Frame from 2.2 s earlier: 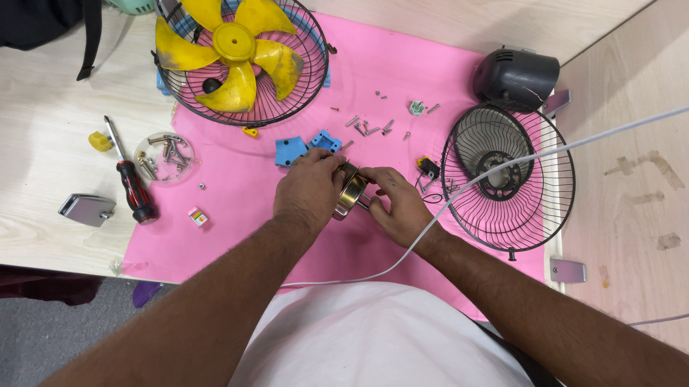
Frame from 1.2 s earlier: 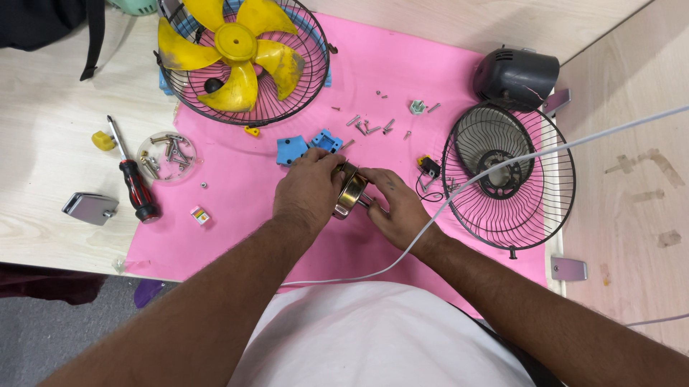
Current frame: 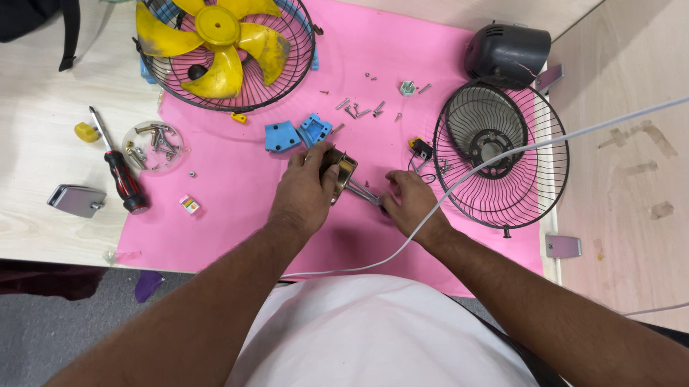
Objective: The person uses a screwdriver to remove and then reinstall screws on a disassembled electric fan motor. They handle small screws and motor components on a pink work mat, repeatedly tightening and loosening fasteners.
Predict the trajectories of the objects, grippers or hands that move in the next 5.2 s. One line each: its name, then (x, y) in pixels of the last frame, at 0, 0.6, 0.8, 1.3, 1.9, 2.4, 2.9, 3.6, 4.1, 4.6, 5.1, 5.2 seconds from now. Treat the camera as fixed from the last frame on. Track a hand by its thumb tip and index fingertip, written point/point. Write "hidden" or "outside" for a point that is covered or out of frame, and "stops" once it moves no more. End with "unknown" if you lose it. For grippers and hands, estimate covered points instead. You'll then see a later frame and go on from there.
black-handled screwdriver: (379, 201) (387, 210) (394, 199) (393, 192) (390, 192) (390, 191) (390, 191) (391, 188) (391, 189) (393, 185) (388, 190) (387, 190)
left hand: (334, 169)/(325, 146) (323, 167)/(316, 145) (326, 168)/(318, 145) (341, 190)/(322, 145) stops
right hand: (384, 195)/(388, 176) (383, 220)/(393, 203) (393, 210)/(398, 197) (389, 202)/(395, 185) (387, 207)/(392, 188) (386, 205)/(392, 186) (387, 203)/(392, 185) (391, 202)/(393, 191) (396, 199)/(399, 206) (391, 200)/(410, 189) (390, 209)/(403, 203) (387, 202)/(396, 207)

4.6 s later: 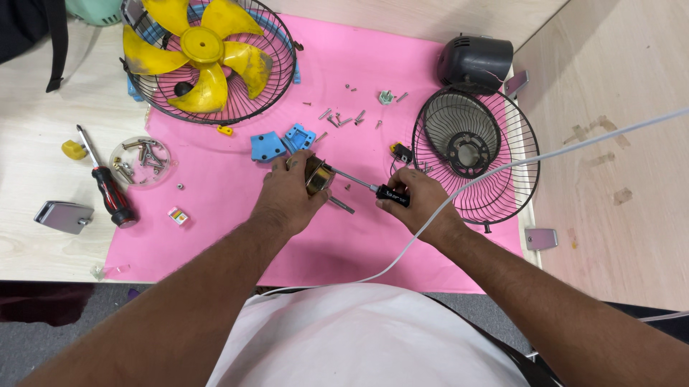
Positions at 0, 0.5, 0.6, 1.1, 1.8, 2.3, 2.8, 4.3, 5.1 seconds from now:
left hand: (328, 197)/(307, 155) (326, 199)/(307, 155) (326, 198)/(307, 154) (327, 198)/(306, 154) (326, 198)/(305, 152) (327, 198)/(296, 152) (327, 199)/(302, 154) (320, 209)/(283, 157) (331, 198)/(315, 160)
right hand: (377, 205)/(395, 194) (376, 214)/(389, 208) (373, 207)/(382, 212) (380, 202)/(383, 213) (380, 213)/(388, 202) (384, 202)/(386, 208) (380, 214)/(391, 206) (387, 215)/(391, 224) (366, 186)/(368, 206)

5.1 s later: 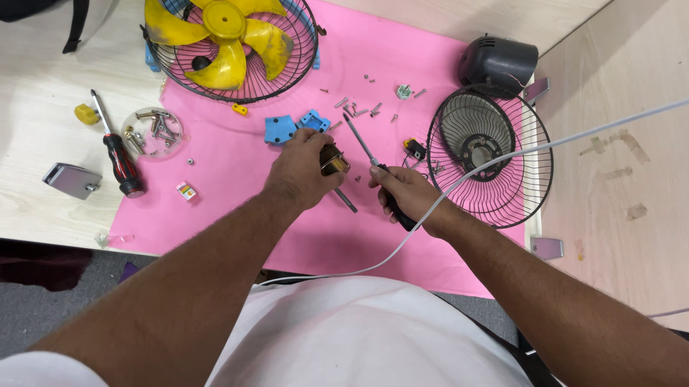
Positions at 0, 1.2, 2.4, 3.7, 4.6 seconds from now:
black-handled screwdriver: (378, 168) (385, 199) (384, 198) stops
right hand: (376, 172)/(376, 192) (382, 209)/(389, 220) (390, 206)/(385, 216) (389, 211)/(397, 208) (388, 212)/(393, 199)

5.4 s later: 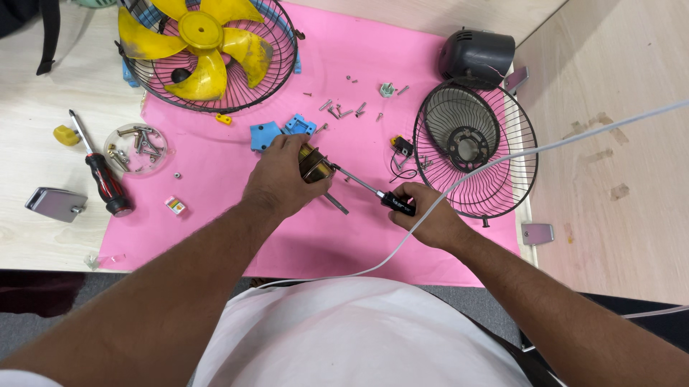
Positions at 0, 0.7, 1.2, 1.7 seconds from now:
brass-colored fan motor: (314, 167) (312, 176) (314, 177) (305, 201)
black-handled screwdriver: (383, 197) (345, 166) (342, 163) (370, 158)
long motor screw: (331, 164) hidden hidden (348, 162)
left hand: (328, 184)/(305, 140) (328, 190)/(305, 154) (328, 194)/(309, 154) (321, 155)/(298, 141)
right hand: (390, 217)/(394, 203) (331, 179)/(331, 171) (329, 178)/(333, 178) (353, 166)/(355, 171)

